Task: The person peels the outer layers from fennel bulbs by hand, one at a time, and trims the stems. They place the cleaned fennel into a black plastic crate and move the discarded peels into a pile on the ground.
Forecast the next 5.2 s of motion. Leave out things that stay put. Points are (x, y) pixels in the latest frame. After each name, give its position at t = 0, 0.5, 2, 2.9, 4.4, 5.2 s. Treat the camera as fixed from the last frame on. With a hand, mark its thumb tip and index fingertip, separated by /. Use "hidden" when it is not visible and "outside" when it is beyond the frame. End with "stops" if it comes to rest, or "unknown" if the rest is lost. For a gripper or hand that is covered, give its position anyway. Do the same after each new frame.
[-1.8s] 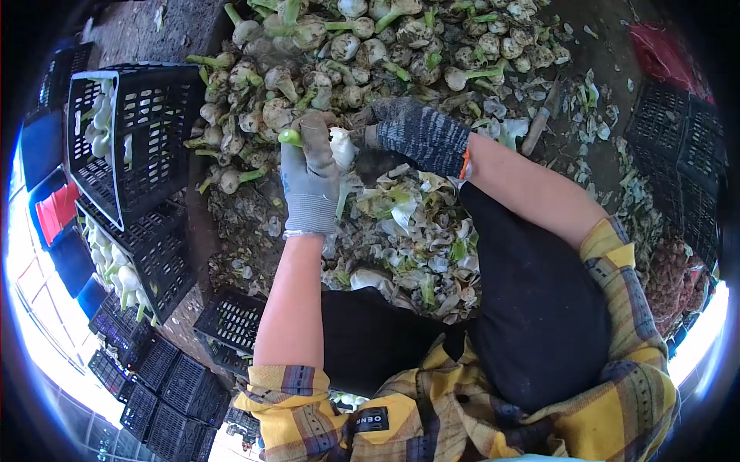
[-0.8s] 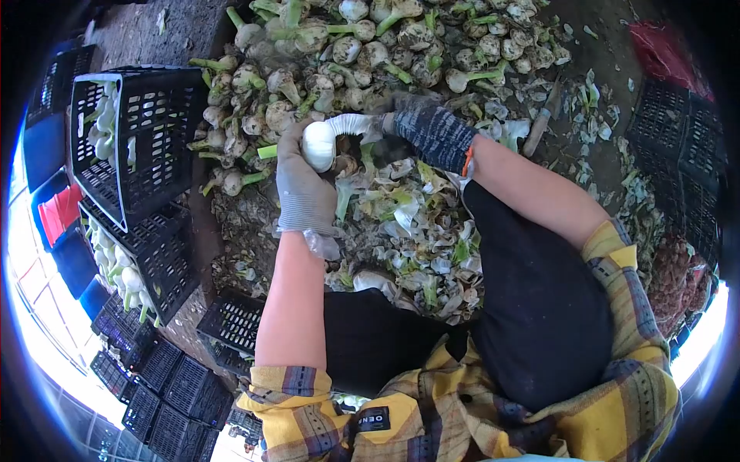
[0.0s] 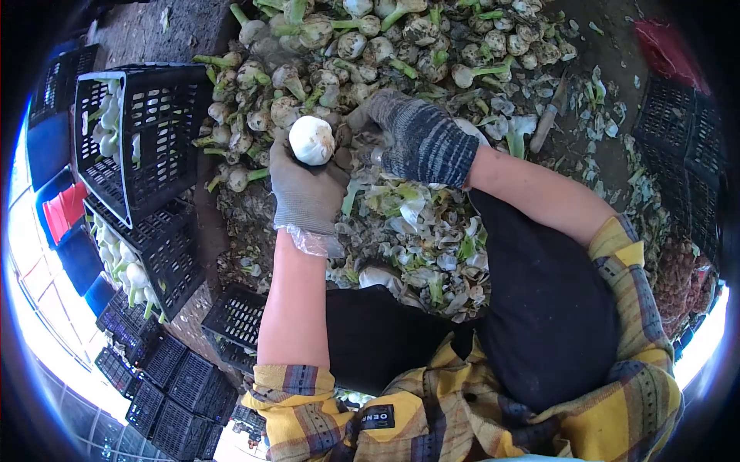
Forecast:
white bulb with green stem: (464, 75) (464, 75) (464, 76) (375, 127) (374, 118) (388, 115)
left hand: (281, 128)/(314, 116) (307, 125)/(336, 119) (120, 180)/(146, 152) (348, 113)/(350, 103) (374, 104)/(363, 100) (368, 106)/(379, 110)
right hand: (363, 156)/(365, 129) (346, 159)/(349, 132) (475, 74)/(475, 81) (390, 104)/(379, 110) (402, 113)/(398, 113) (406, 106)/(400, 113)

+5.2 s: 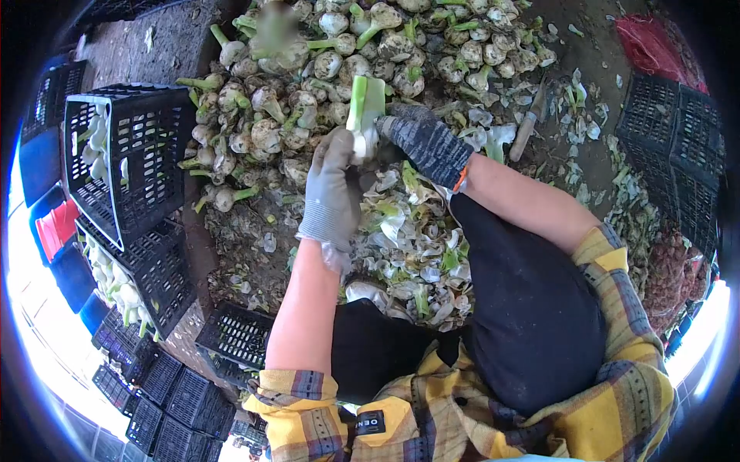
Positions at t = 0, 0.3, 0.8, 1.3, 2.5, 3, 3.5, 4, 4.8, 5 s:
white bulb with green stem: (360, 139) (351, 136) (332, 149) (316, 161) (338, 153) (340, 159) (341, 156) (337, 155) (348, 155) (344, 153)
left hand: (340, 132)/(352, 133) (336, 133)/(350, 133) (320, 128)/(333, 131) (279, 133)/(317, 130) (310, 130)/(310, 124) (310, 132)/(323, 122) (311, 136)/(315, 126) (305, 128)/(309, 130) (323, 129)/(323, 121) (319, 129)/(322, 120)
right hand: (378, 128)/(374, 134) (380, 141)/(373, 138) (380, 121)/(366, 126) (365, 158)/(371, 163) (358, 157)/(356, 149) (355, 146)/(342, 156) (365, 154)/(354, 151) (355, 161)/(352, 161) (364, 140)/(348, 146) (363, 146)/(351, 148)

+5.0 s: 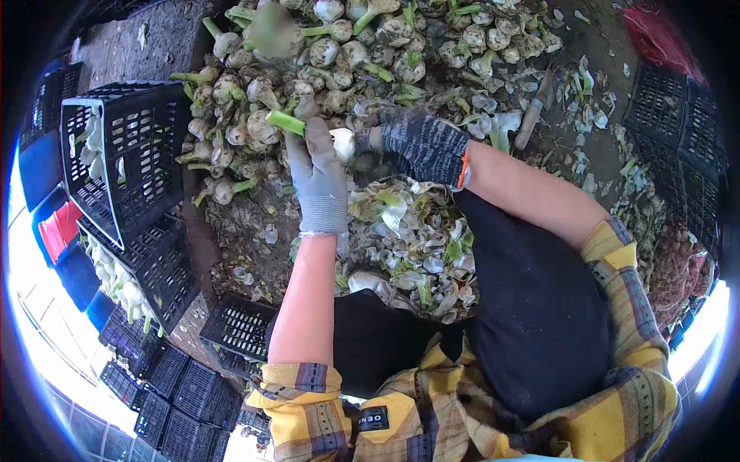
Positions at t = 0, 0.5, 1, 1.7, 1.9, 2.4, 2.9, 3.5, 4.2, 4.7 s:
white bulb with green stem: (340, 143) (313, 147) (395, 6) hidden hidden hidden hidden hidden hidden hidden
large white bulb with pale stem: hidden hidden hidden hidden (388, 48) (325, 130) (348, 121) (349, 135) (356, 129) (350, 132)
left hand: (311, 120)/(316, 110) (294, 135)/(304, 124) (317, 116)/(319, 105) (331, 124)/(347, 112) (325, 119)/(342, 112) (288, 121)/(296, 107) (328, 129)/(314, 112) (320, 124)/(320, 116) (324, 116)/(340, 116) (342, 121)/(346, 117)
right hand: (359, 135)/(347, 138) (364, 145)/(374, 147) outside (399, 37)/(395, 17) (393, 58)/(397, 26) (341, 101)/(346, 108) (355, 122)/(349, 122) (362, 128)/(360, 119) (372, 116)/(373, 115) (374, 111)/(366, 110)

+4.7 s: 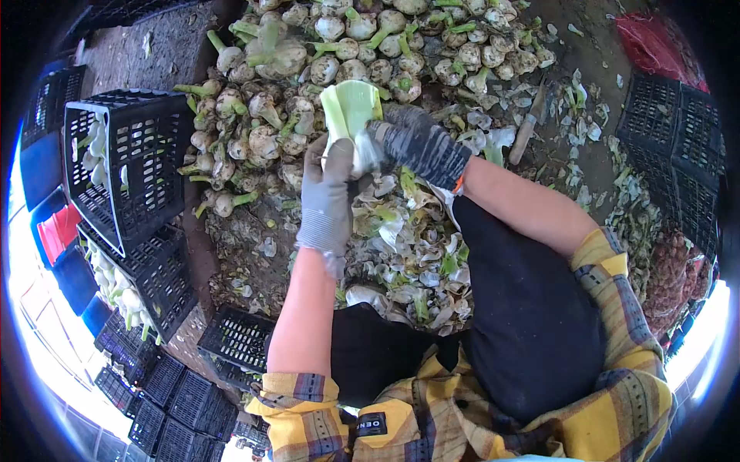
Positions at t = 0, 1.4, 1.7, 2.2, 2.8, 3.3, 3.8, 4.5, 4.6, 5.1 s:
large white bulb with pale stem: (349, 150) (296, 168) (332, 171) (347, 177) (333, 154) (333, 157) (314, 162) (305, 168) (307, 167) (368, 162)
left hand: (342, 140)/(345, 136) (254, 150)/(293, 141) (290, 146)/(316, 142) (317, 144)/(327, 132) (309, 140)/(329, 134) (304, 140)/(331, 136) (281, 151)/(307, 134) (276, 155)/(298, 141) (278, 152)/(302, 139) (336, 144)/(328, 130)
right hand: (372, 130)/(365, 129) (366, 176)/(378, 162) (370, 171)/(371, 143) (361, 156)/(355, 151) (382, 122)/(383, 114) (353, 149)/(343, 140) (379, 136)/(376, 130) (370, 217)/(364, 205) (384, 211)/(382, 199) (366, 149)/(347, 137)

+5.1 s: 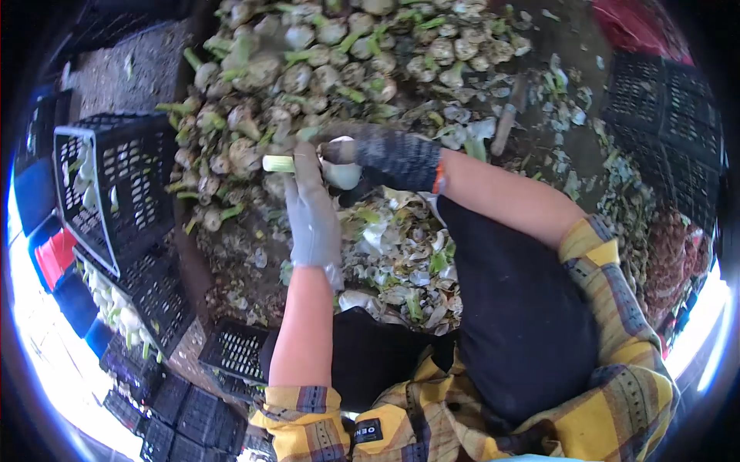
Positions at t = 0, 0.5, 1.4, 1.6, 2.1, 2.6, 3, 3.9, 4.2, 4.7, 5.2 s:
large white bulb with pale stem: (339, 165) (359, 192) (366, 206) (371, 221) (372, 238) (372, 245) (376, 266) (326, 238) (222, 228) hidden hidden
broad-bladed knife: (508, 115) (508, 115) (535, 111) (482, 158) (395, 318) (384, 341) (391, 299) (543, 128) (532, 131) (503, 138) (503, 138)
left hand: (304, 151)/(299, 138) (385, 203)/(335, 155) (401, 219)/(344, 173) (405, 244)/(358, 188) (403, 266)/(364, 200) (400, 276)/(372, 213) (417, 293)/(388, 235) (289, 231)/(329, 212) (175, 231)/(207, 209) (177, 224)/(195, 213) (266, 170)/(281, 162)
right hand: (334, 152)/(318, 143) (400, 179)/(385, 156) (523, 147)/(530, 142) (508, 211)/(513, 169) (470, 284)/(457, 240) (458, 295)/(443, 249) (469, 256)/(458, 200) (521, 140)/(531, 131) (494, 133)/(508, 110) (453, 25)/outside outside

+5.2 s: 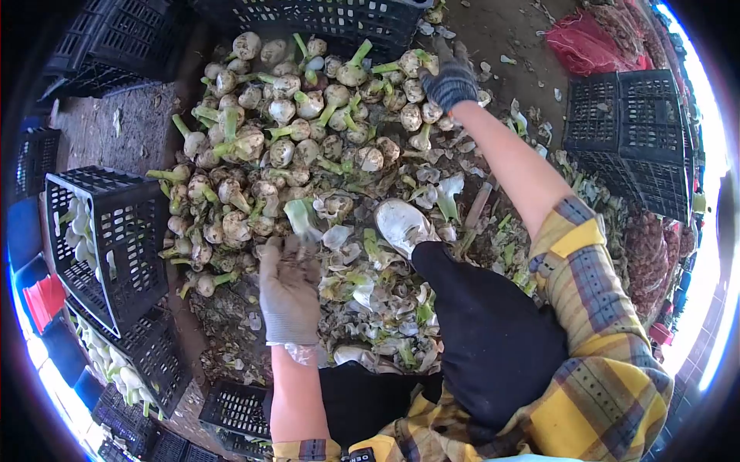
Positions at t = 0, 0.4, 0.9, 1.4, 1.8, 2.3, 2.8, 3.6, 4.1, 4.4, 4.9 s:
white bulb with green stem: hidden (364, 147) (307, 239) (311, 240) (314, 235) (307, 235) (317, 234) (299, 243) (282, 254) (313, 256) (313, 250)
left hand: (268, 249)/(279, 241) (293, 230)/(297, 214) (283, 237)/(283, 220) (290, 234)/(294, 220) (309, 230)/(298, 224) (294, 229)/(308, 224) (300, 232)/(309, 224) (278, 233)/(292, 225) (244, 242)/(270, 229) (288, 237)/(295, 220) (296, 235)/(294, 224)
right hand: (424, 68)/(438, 42) (377, 127)/(380, 123) (314, 224)/(310, 228) (323, 228)/(317, 231) (326, 224)/(325, 221) (327, 218)/(330, 213) (332, 214)/(328, 220) (336, 213)/(325, 217) (337, 259)/(325, 244) (319, 242)/(317, 248) (333, 242)/(326, 229)

